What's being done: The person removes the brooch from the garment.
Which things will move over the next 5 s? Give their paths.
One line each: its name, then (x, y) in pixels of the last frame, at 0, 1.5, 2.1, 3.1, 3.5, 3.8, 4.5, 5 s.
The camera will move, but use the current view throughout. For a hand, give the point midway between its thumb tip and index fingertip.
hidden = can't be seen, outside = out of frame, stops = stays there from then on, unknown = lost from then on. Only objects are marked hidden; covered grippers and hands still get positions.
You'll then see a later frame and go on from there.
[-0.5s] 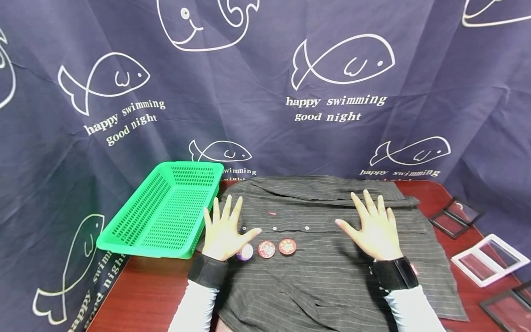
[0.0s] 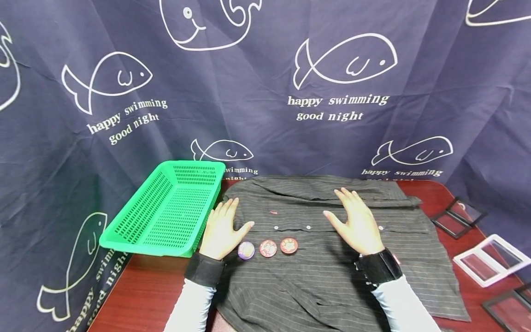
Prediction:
left hand: (249, 212) (242, 229) (244, 240) (245, 248) stops
right hand: (336, 203) (269, 218) (258, 235) (259, 247) stops

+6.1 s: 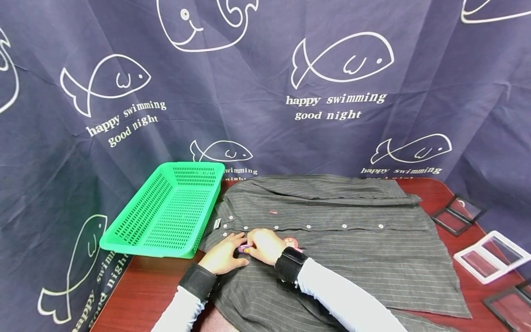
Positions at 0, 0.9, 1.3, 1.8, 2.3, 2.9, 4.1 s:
round purple pin badge: (245, 248) (243, 252) (243, 255) stops
right hand: (254, 251) (252, 253) (251, 256) (252, 260) (252, 260) stops

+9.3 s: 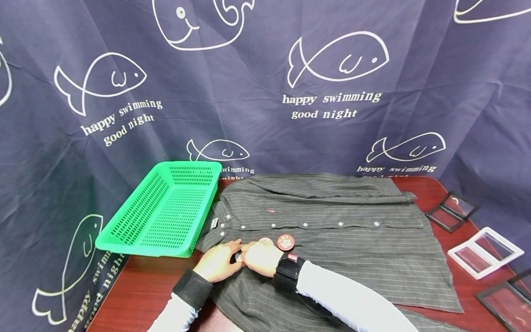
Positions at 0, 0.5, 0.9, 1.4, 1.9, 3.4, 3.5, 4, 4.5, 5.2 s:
right hand: (252, 262) (252, 258) (250, 256) (250, 251) (251, 251) (254, 250) stops

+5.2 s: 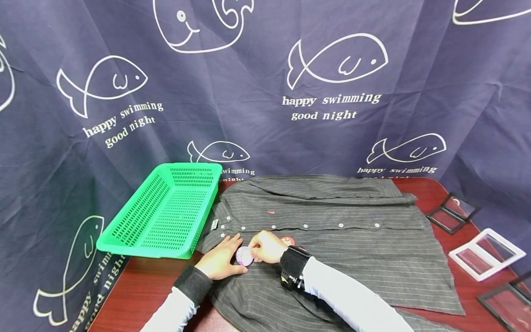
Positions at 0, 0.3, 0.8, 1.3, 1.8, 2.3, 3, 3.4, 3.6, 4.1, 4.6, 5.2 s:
round purple pin badge: (245, 255) (246, 255) (255, 246) (267, 236) (283, 226) (301, 212) (309, 212) (308, 212) (308, 212) (306, 211) (303, 214) (299, 215)
right hand: (256, 254) (257, 255) (266, 247) (278, 236) (295, 227) (312, 212) (321, 212) (320, 212) (320, 212) (318, 212) (315, 215) (310, 217)

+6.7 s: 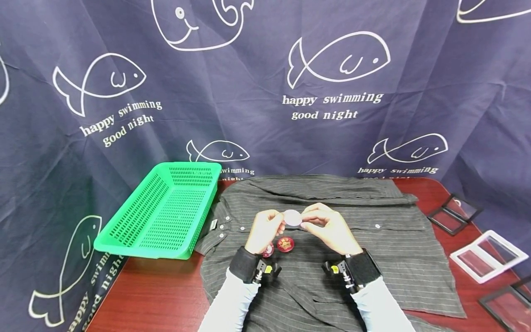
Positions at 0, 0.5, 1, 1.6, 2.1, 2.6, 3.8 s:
right hand: (306, 224) (313, 209) (309, 210) (310, 213) (310, 213) (308, 213) (305, 220)

